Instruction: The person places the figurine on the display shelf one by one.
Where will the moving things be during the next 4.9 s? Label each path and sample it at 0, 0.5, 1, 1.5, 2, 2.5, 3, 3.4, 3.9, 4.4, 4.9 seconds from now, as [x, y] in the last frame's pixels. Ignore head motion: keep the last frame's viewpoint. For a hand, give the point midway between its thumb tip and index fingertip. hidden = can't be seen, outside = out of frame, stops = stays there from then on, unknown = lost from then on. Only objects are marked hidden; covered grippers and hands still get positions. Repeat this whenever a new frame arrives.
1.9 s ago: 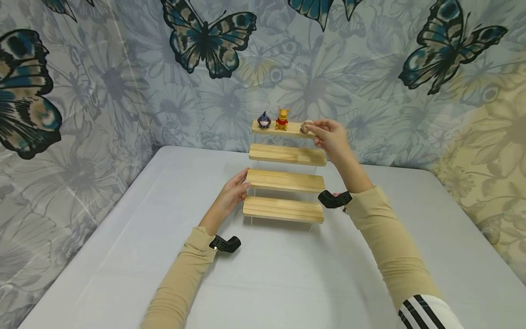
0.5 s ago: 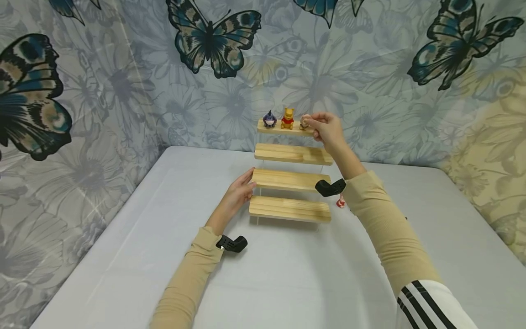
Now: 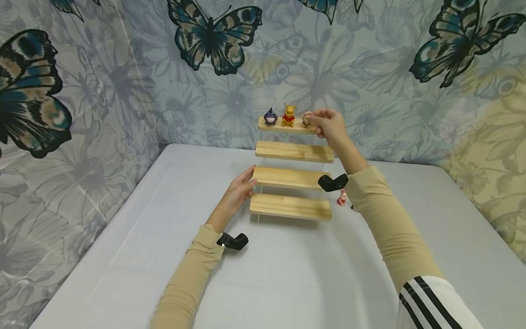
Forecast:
right hand: [318, 114] [317, 114] [319, 116] [323, 121] [329, 127] [343, 136] [368, 155] [381, 162] [407, 176] [428, 191] [420, 212]

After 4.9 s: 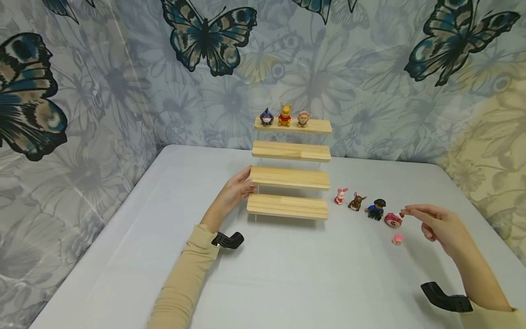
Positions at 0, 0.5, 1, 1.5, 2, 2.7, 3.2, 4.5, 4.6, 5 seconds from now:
tiny bright pink figurine: [397, 239] [397, 239] [397, 239] [398, 240] [399, 239] [396, 234] [386, 223] [363, 168] [361, 165] [353, 149]
right hand: [415, 210] [409, 226] [408, 236] [406, 240] [404, 240] [403, 234] [393, 225] [369, 167] [368, 165] [360, 149]

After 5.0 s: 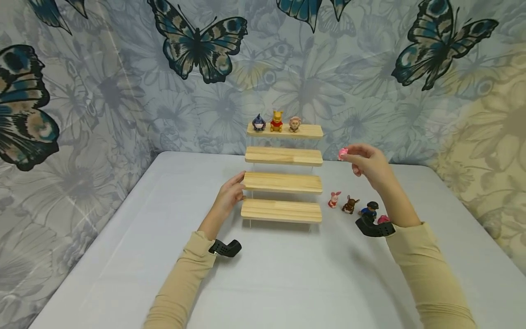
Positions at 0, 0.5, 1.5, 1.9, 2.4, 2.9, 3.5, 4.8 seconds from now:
tiny bright pink figurine: [343, 153] [334, 135] [316, 125] [312, 124] stops
right hand: [350, 152] [340, 134] [322, 123] [318, 123] [320, 122] [325, 125] [344, 152] [347, 189]

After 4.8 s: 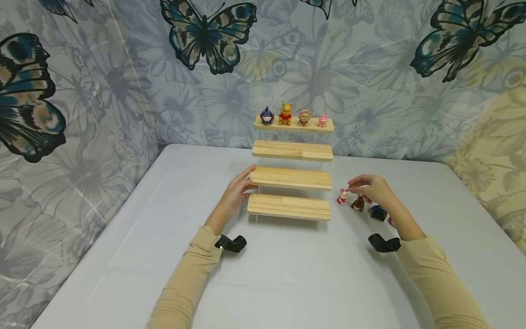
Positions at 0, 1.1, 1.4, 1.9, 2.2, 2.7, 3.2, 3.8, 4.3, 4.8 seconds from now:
pink Piglet figurine: [343, 196] [346, 194] [350, 182] [337, 167] [310, 155] [276, 146] [270, 144] [265, 143] stops
right hand: [358, 187] [358, 187] [360, 174] [349, 156] [324, 144] [289, 134] [282, 131] [275, 130] [275, 133] [274, 135]

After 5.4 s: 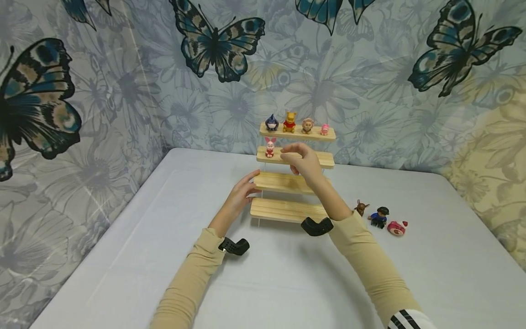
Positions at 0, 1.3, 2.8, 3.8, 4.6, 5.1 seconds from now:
brown kangaroo figurine: [360, 208] [360, 208] [358, 210] [358, 210] [358, 202] [359, 190]
right hand: [290, 151] [349, 182] [368, 204] [367, 205] [366, 197] [366, 183]

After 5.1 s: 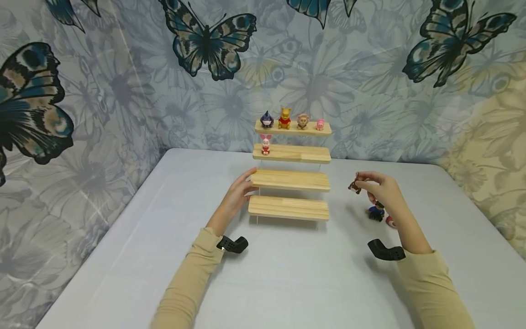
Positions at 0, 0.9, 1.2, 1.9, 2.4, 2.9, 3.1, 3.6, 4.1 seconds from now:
brown kangaroo figurine: [356, 185] [318, 166] [308, 158] [292, 150] [286, 147] stops
right hand: [363, 177] [327, 159] [316, 150] [302, 139] [297, 140] [294, 138] [293, 138] [298, 141] [322, 145]

